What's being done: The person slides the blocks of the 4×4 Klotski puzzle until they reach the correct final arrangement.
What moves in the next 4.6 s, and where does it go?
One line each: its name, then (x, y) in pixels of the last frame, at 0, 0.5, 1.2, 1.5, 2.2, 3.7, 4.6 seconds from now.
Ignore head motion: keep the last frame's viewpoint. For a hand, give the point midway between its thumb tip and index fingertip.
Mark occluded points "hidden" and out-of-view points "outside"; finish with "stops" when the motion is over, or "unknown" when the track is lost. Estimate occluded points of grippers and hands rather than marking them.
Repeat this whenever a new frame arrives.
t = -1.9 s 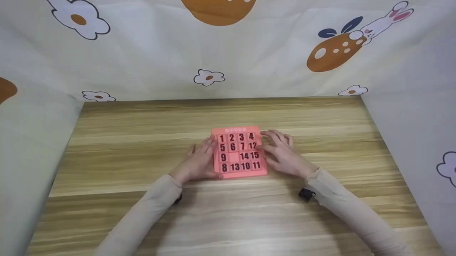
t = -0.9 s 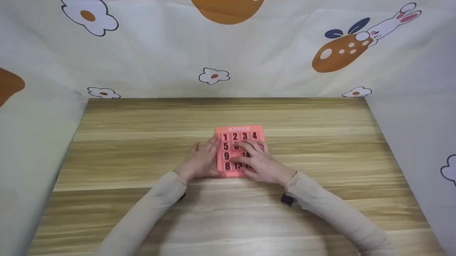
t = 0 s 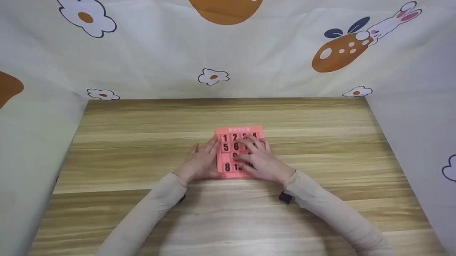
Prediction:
pink number 8 tile: (227, 168) (227, 157) (232, 157) stops
pink number 9 tile: (235, 156) (237, 156) (237, 156) (238, 167) (231, 166) stops
pink number 13 tile: (238, 167) (238, 167) (238, 167) (238, 167) (228, 168) (227, 157) (227, 157)
pink number 14 tile: (247, 156) (247, 156) (247, 156) (247, 156) (247, 156) (248, 156) (242, 166)
right hand: (233, 165) (232, 167) (236, 167) (233, 168) (232, 173) (246, 165) (256, 164)

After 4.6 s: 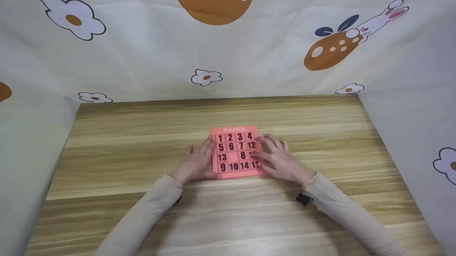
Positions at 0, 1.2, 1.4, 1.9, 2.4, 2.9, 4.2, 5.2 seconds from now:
pink number 7 tile: (242, 146) (242, 146) (242, 146) (242, 146) (242, 146) (242, 146) (232, 147) (241, 145)
pink number 8 tile: (243, 156) (243, 156) (243, 156) (243, 156) (246, 155) (253, 146) stops
pink number 10 tile: (234, 167) (234, 167) (234, 167) (234, 167) (234, 167) (234, 156) (242, 156) (243, 155)
pink number 11 tile: (255, 165) (255, 165) (249, 165) (245, 166) stops
pink number 15 tile: (253, 154) (253, 154) (253, 154) (254, 165) stops
right hand: (251, 163) (247, 170) (252, 171) (254, 166) (249, 163) (238, 163) (236, 154) (247, 158)

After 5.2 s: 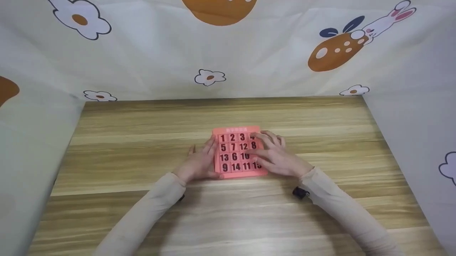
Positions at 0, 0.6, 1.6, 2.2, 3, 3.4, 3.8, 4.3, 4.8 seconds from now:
pink number 6 tile: (234, 156) (234, 156) (234, 156) (234, 146) stops
pink number 10 tile: (245, 156) (254, 155) stops
right hand: (249, 158) (245, 155) (237, 161) (241, 151) (260, 150) (261, 149) (255, 152) (234, 163) (232, 170)

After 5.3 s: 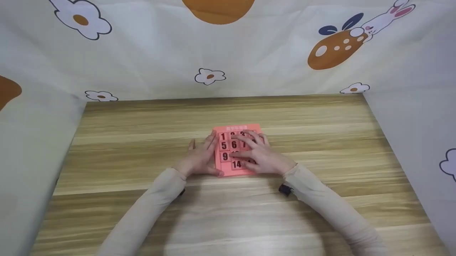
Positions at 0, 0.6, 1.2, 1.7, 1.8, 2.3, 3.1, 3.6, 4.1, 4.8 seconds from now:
pink number 11 tile: (247, 164) (247, 164) (247, 164) (247, 164) (247, 164) (247, 164) (247, 164) (247, 163) (251, 163) (257, 163)
pink number 12 tile: (246, 154) (246, 154) (246, 154) (246, 154) (246, 154) (244, 154) (235, 154) (235, 154) (235, 154) (236, 165)
pink number 13 tile: (235, 154) (235, 154) (235, 154) (236, 164) (237, 165) (237, 165) (237, 165) (237, 165) (236, 165) (247, 164)
pink number 14 tile: (237, 164) (237, 164) (226, 166) stops
pink number 15 tile: (258, 163) (258, 163) (258, 163) (258, 163) (258, 163) (258, 163) (256, 161) (248, 150) stops
right hand: (232, 162) (240, 158) (234, 171) (242, 168) (245, 164) (246, 162) (258, 166) (250, 170) (240, 171) (241, 166)

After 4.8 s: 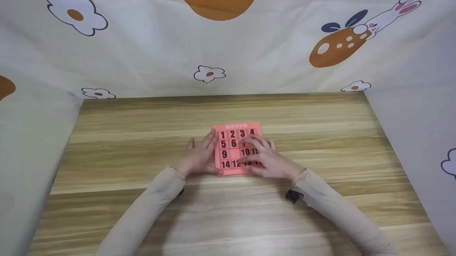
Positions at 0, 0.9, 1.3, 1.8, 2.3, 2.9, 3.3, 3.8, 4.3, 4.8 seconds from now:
pink number 11 tile: (257, 162) (257, 162) (258, 162) (256, 152) (256, 152) (256, 152) (246, 153) stops
pink number 13 tile: (247, 163) (247, 163) (247, 163) (247, 162) (247, 163) (257, 162) (257, 162) (257, 161) (255, 151) (255, 151)
pink number 15 tile: (255, 151) (255, 151) (255, 151) (255, 151) (255, 151) (247, 163) (247, 163) (247, 163) (247, 163) (251, 162)
right hand: (241, 165) (260, 155) (258, 166) (253, 168) (250, 169) (248, 165) (254, 159) (260, 168) (259, 163) (249, 169)

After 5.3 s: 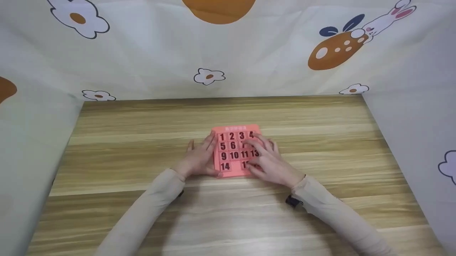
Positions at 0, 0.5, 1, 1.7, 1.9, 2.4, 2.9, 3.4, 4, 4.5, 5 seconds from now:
pink number 9 tile: (224, 156) (224, 156) (225, 166) stops
pink number 11 tile: (244, 154) (244, 154) (244, 154) (245, 155) (235, 156) stops
pink number 12 tile: (246, 165) hidden hidden (246, 165) (246, 165) (246, 165) (246, 165) (245, 154) stops
pink number 14 tile: (225, 166) (234, 166) stops
pink number 15 tile: hidden hidden hidden hidden hidden (257, 163) (257, 163) (254, 164) (246, 165) stops
right hand: (243, 171) (229, 171) (229, 171) (243, 160) (240, 163) (252, 158) (252, 172) (258, 167) (257, 160) (257, 160) (249, 172)

